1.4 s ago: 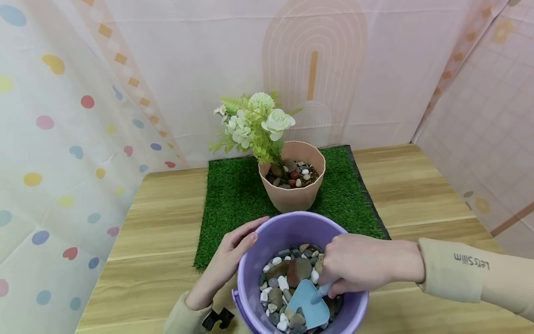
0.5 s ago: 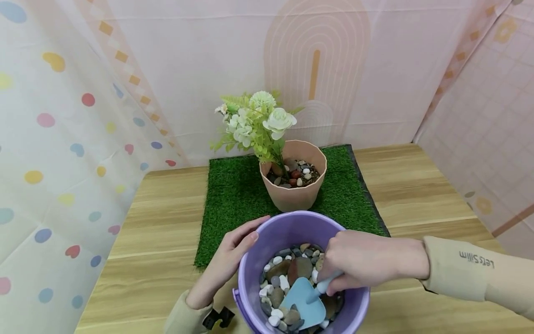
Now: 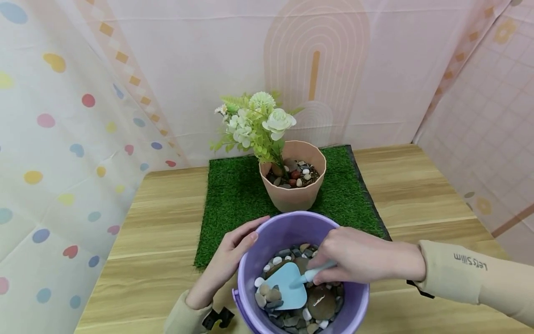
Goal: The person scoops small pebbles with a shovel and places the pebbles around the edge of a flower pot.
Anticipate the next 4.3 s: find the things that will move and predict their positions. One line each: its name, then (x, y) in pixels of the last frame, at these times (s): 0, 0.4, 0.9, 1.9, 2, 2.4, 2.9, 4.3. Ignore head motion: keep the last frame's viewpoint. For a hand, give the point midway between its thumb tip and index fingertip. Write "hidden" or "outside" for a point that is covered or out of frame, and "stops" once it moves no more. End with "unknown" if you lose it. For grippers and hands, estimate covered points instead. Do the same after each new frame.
light blue shovel: (295, 282) (296, 269) (308, 247) (331, 176) (330, 173) (334, 163) (323, 158) (329, 185)
scoop of small mixed pebbles: (269, 296) (269, 279) (280, 252) (306, 172) (307, 169) (312, 162) (304, 160) hidden
right hand: (299, 281) (300, 267) (312, 244) (330, 178) (329, 175) (329, 166) (322, 165) (337, 194)

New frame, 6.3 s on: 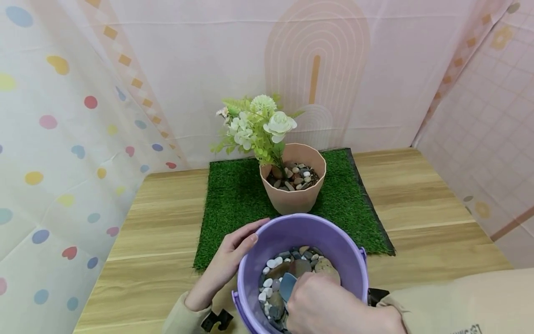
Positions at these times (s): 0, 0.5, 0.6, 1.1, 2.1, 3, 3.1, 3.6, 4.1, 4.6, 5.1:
light blue shovel: (290, 289) (298, 286) (301, 287) (305, 287) (301, 292) (304, 270) (309, 259) (317, 213) (311, 179) (301, 176) (303, 180)
round tan pebble with a small dark pebble: hidden (279, 304) (280, 305) (283, 306) (282, 310) (280, 282) (283, 270) (294, 214) (291, 175) (283, 175) (283, 184)
right hand: (297, 307) (300, 286) (302, 287) (309, 285) (306, 289) (306, 261) (310, 253) (321, 213) (309, 181) (294, 178) (297, 184)

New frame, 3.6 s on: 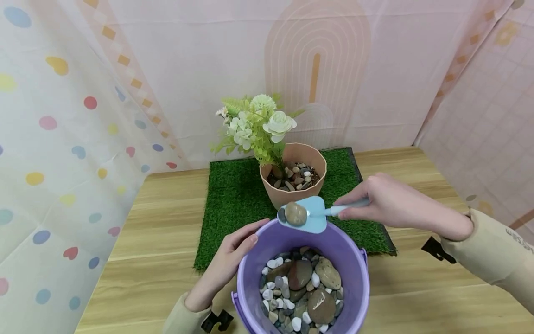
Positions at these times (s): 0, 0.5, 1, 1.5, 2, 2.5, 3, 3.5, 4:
light blue shovel: (317, 213) (311, 179) (301, 175) (303, 180) (315, 168) (329, 164) (349, 170) (377, 203) (396, 235)
round tan pebble with a small dark pebble: (294, 214) (291, 175) (283, 175) (283, 184) hidden hidden hidden hidden hidden
right hand: (321, 213) (310, 181) (294, 178) (298, 184) (312, 171) (327, 166) (350, 173) (379, 207) (395, 239)

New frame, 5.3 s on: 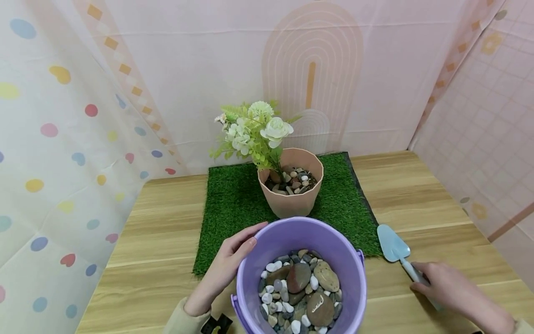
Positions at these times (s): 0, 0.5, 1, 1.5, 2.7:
left hand: (250, 229) (242, 221) (233, 198) (248, 182) unknown
right hand: (397, 281) (391, 252) (343, 200) (306, 170) unknown

